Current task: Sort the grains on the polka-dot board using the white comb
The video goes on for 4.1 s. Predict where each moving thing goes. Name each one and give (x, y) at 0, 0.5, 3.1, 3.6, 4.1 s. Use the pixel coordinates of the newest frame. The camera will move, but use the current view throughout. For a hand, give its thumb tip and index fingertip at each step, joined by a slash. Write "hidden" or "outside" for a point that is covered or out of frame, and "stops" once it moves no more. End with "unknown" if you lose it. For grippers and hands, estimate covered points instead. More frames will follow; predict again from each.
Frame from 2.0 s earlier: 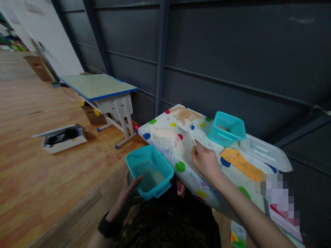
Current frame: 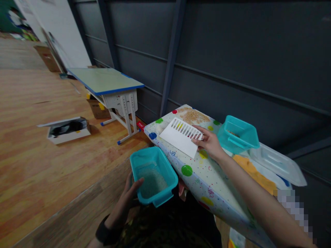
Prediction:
teal plastic container with white grains: (154, 175) (162, 178) (157, 173) stops
white slotted comb: (182, 137) (205, 159) (168, 120) (165, 116) (162, 125)
pile of white rice grains: (172, 135) (172, 135) hidden (167, 130) (165, 134)
left hand: (143, 175)/(136, 169) (157, 182)/(143, 171) (149, 177)/(138, 169) stops
right hand: (192, 139)/(192, 126) (215, 164)/(218, 150) (162, 126)/(171, 120) (169, 113)/(170, 114) (168, 123)/(167, 122)

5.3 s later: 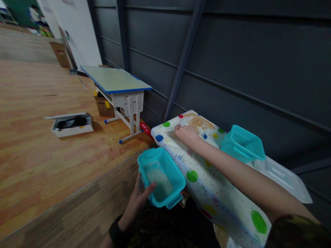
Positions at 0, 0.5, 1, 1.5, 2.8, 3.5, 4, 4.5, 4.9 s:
teal plastic container with white grains: (161, 176) (161, 177) (160, 176) (159, 176) (161, 173) (167, 182) (168, 183) (164, 180) (162, 177)
white slotted comb: (174, 128) (180, 126) (186, 133) (202, 129) (194, 136) (202, 138) (197, 139) (200, 146) (196, 144)
pile of white rice grains: (174, 136) (177, 137) (179, 143) (181, 141) stops
right hand: (181, 131)/(178, 128) (185, 135)/(185, 129) (195, 141)/(189, 134) (211, 124)/(208, 120) (207, 141)/(201, 138) (210, 147)/(206, 141) (201, 148)/(199, 149) (205, 147)/(201, 150) (197, 145)/(197, 139)

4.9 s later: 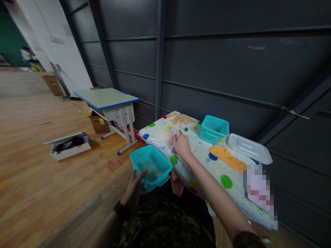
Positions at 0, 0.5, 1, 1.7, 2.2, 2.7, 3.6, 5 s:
white slotted comb: (176, 135) (187, 133) (185, 136) (185, 138) (186, 140) (185, 142) (186, 140) (178, 141)
left hand: (148, 169)/(143, 166) (150, 169)/(143, 166) (148, 166)/(139, 164) (153, 163)/(148, 162) (155, 163)/(149, 163) (155, 163)/(150, 162) (154, 163)/(149, 163) (151, 161)/(147, 162)
right hand: (175, 135)/(176, 132) (190, 130)/(193, 128) (189, 135)/(192, 133) (190, 137)/(193, 135) (191, 138)/(194, 136) (190, 141)/(193, 138) (190, 139)/(195, 137) (182, 139)/(186, 138)

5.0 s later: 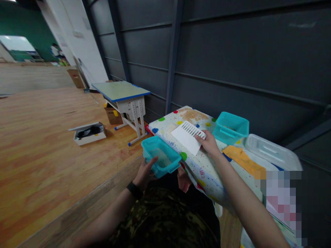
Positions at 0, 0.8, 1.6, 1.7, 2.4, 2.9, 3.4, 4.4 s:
teal plastic container with white grains: (161, 156) (161, 156) (161, 156) (161, 156) (160, 155) (159, 154) (158, 153) (156, 151)
white slotted comb: (188, 137) (195, 136) (188, 137) (187, 137) (180, 141) (187, 129) (180, 132) (177, 131)
pile of white rice grains: (169, 132) (169, 132) (169, 132) (169, 132) (165, 139) (169, 133) hidden hidden
left hand: (159, 156)/(155, 155) (159, 156)/(155, 156) (159, 156)/(155, 156) (159, 156)/(155, 156) (158, 156)/(154, 154) (156, 155)/(154, 155) (155, 153)/(153, 154) (152, 151)/(150, 152)
right hand: (193, 136)/(197, 135) (200, 134)/(205, 133) (192, 136)/(197, 136) unknown

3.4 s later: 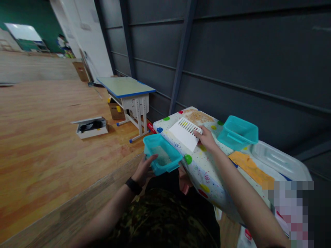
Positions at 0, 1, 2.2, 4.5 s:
pile of white rice grains: hidden hidden (169, 137) (177, 131)

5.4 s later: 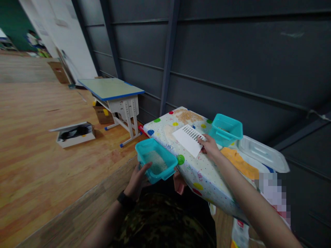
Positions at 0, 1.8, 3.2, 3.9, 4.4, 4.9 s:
white slotted comb: (189, 140) (184, 135) hidden (177, 139) (182, 136) (186, 133)
right hand: (195, 138)/(199, 138) (189, 134)/(194, 134) unknown

